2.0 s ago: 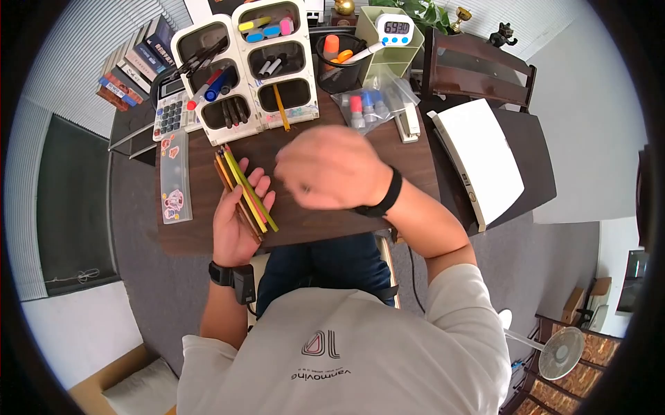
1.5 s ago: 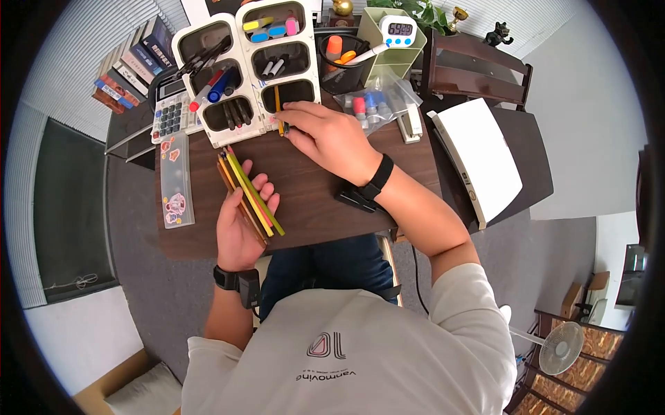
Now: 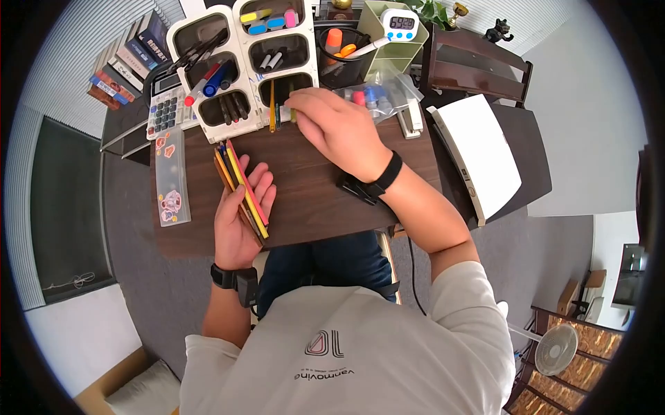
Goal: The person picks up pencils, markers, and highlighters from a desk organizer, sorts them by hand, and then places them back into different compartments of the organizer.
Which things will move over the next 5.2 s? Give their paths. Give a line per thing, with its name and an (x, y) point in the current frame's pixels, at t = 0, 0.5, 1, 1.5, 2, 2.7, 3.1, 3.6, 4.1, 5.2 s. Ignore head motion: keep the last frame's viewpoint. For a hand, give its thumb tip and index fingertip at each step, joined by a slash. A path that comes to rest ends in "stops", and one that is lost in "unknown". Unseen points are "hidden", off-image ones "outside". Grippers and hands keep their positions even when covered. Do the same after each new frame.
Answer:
olive green pencil: (293, 104) (282, 105) stops
pink pencil: (248, 184) (249, 184) (248, 185) (246, 180) (244, 174) (293, 99) (286, 103) stops
light yellow pencil: (247, 194) (248, 195) (248, 195) (249, 191) (252, 198) (256, 196) (256, 197) (252, 196) (297, 102) (290, 102)
left hand: (242, 185)/(244, 158) (239, 186)/(244, 158) (239, 186)/(244, 159) (230, 182)/(243, 156) (237, 183)/(244, 156) (222, 182)/(245, 158) (222, 183)/(244, 158) (234, 186)/(241, 158) (224, 182)/(245, 157) (246, 189)/(252, 164)
right hand: (301, 116)/(295, 103) (285, 123)/(277, 101) (283, 125)/(279, 95) (283, 163)/(269, 154) (281, 207)/(260, 209) (300, 118)/(293, 104) (290, 129)/(283, 113) (280, 214)/(258, 215) (306, 119)/(299, 103) (310, 236)/(298, 222)

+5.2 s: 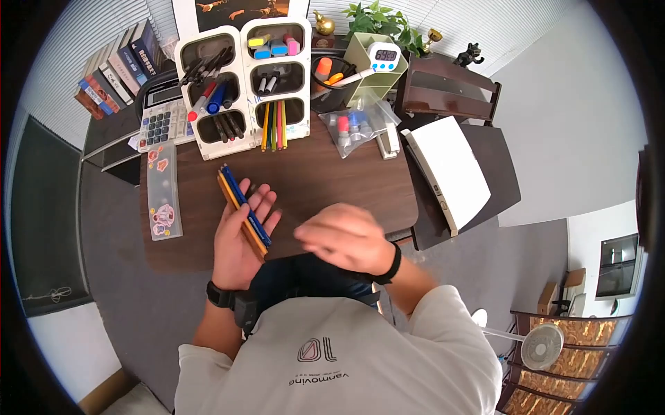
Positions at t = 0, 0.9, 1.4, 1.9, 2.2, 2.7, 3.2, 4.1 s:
bunch of colored pencils: (244, 211) (276, 191) (272, 191) (260, 205) (253, 213) (252, 216) (254, 216) (250, 204)
blue pencil: (247, 205) (283, 190) (277, 188) (266, 201) (255, 216) (348, 229) (301, 134) (319, 123)
dark navy pencil: hidden hidden hidden hidden hidden (253, 208) (255, 206) (293, 199)
orange pencil: (242, 215) (273, 193) (268, 196) (257, 207) (252, 214) (251, 212) (254, 211) (248, 201)
left hand: (243, 204)/(247, 181) (276, 179)/(285, 158) (271, 180)/(283, 160) (256, 195)/(270, 175) (249, 206)/(258, 187) (244, 211)/(259, 191) (240, 212)/(258, 191) (241, 193)/(252, 177)
right hand: (308, 245)/(302, 230) (307, 148)/(298, 124) (308, 147)/(299, 123) (305, 142)/(301, 126) (291, 252)/(274, 244) (353, 234)/(355, 220) (306, 149)/(305, 132) (320, 234)/(314, 215)

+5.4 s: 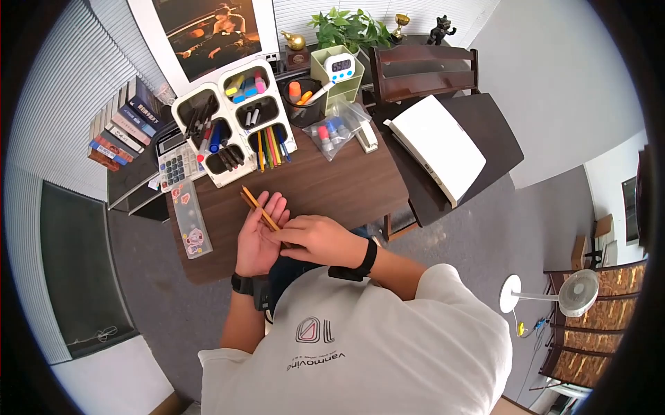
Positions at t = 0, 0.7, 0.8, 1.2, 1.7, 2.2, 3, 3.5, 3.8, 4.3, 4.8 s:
bunch of colored pencils: (261, 211) hidden hidden hidden hidden hidden (268, 143) (268, 143) (269, 146) (264, 150) (274, 181)
orange pencil: (262, 210) (285, 175) (288, 175) (286, 140) (285, 142) (285, 144) hidden hidden hidden hidden (289, 195)
reddish brown pencil: (256, 211) (247, 225) (251, 223) (257, 209) (259, 196) (266, 205) (258, 151) hidden hidden hidden hidden
left hand: (255, 207)/(265, 192) (237, 206)/(253, 218) (238, 205)/(256, 213) (239, 194)/(260, 178) (238, 181)/(257, 164) (239, 190)/(263, 180) (259, 184)/(258, 168) (249, 178)/(249, 164) (257, 168)/(256, 156) (250, 145)/(274, 144) (283, 205)/(291, 209)
right hand: (287, 252)/(274, 237) (302, 179)/(300, 169) (307, 181)/(307, 169) (293, 161)/(294, 150) (292, 165)/(294, 154) (296, 226)/(291, 214) (260, 170)/(258, 159) (302, 151)/(297, 139) (286, 153)/(282, 140) (275, 167)/(274, 148) (296, 179)/(292, 180)

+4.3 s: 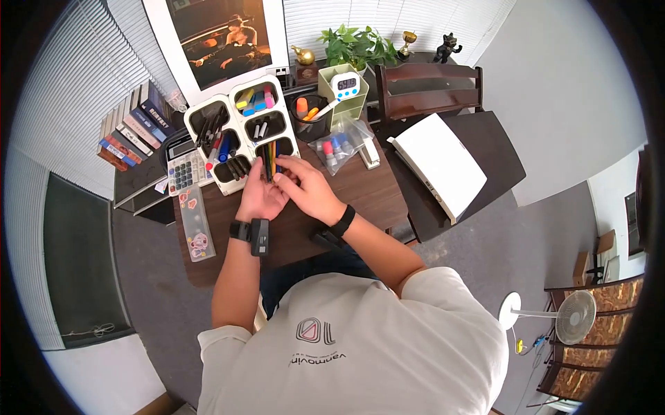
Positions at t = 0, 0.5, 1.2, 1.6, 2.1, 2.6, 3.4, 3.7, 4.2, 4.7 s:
bunch of colored pencils: (270, 162) (278, 192) (306, 199) (284, 201) (265, 216) (268, 217) (260, 221) (261, 222) (256, 221) (254, 222)
light yellow pencil: hidden hidden hidden hidden hidden hidden (285, 163) (271, 164) stops
left hand: (257, 157)/(280, 157) (285, 216)/(293, 220) (297, 227)/(291, 205) (298, 207)/(291, 189) (251, 201)/(261, 202) (270, 207)/(281, 203) (252, 214)/(263, 200) (251, 216)/(262, 201) stops
right hand: (279, 179)/(280, 161) (299, 192)/(296, 192) (284, 209)/(291, 200) (281, 214)/(278, 196) (284, 228)/(281, 207) (290, 220)/(293, 207) (295, 173)/(294, 165) (269, 174)/(273, 167) (281, 209)/(286, 204) (294, 221)/(295, 213)

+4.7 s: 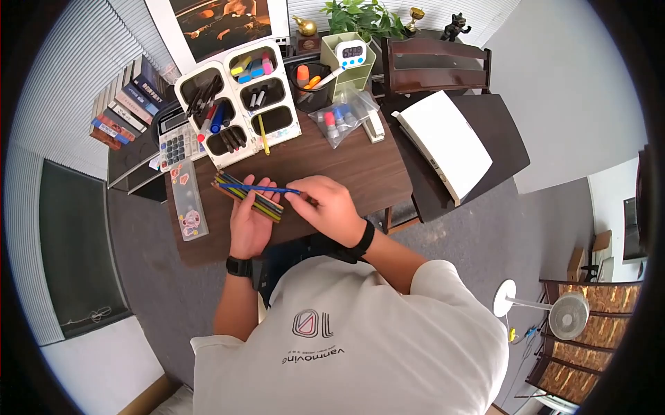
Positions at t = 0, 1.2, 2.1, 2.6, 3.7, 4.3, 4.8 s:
blue pencil: (260, 188) (268, 135) stops
dark navy pencil: hidden hidden (293, 137) (273, 136) (270, 134) hidden hidden
orange pencil: hidden hidden (256, 184) (255, 185) (273, 175) (274, 129) (274, 131)
right hand: (292, 196)/(293, 188) (282, 167)/(282, 158) (298, 152)/(297, 139) (283, 155)/(275, 139) (302, 185)/(301, 173) (284, 153)/(280, 138) (287, 156)/(285, 141)

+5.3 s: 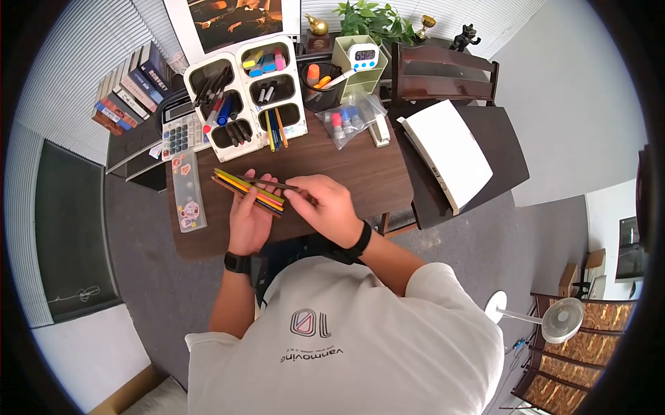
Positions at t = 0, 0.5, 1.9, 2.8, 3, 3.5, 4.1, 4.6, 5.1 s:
golden yellow pencil: hidden hidden hidden hidden (257, 186) (261, 183) (260, 185) (285, 172) (292, 127)
olive green pencil: (249, 186) (254, 182) (305, 129) (286, 127) (286, 127) (286, 127) hidden hidden hidden
pink pencil: hidden (251, 188) (258, 182) (250, 181) (267, 187) (304, 132) (288, 126) (288, 126) hidden
dark brown pencil: (270, 184) (295, 132) (288, 129) hidden hidden hidden hidden hidden hidden
right hand: (292, 193)/(293, 183) (304, 147)/(303, 134) (315, 151)/(315, 137) (280, 203)/(287, 201) (295, 189)/(294, 182) (310, 151)/(309, 134) (301, 169)/(304, 163) (314, 181)/(313, 172) (290, 151)/(298, 132)

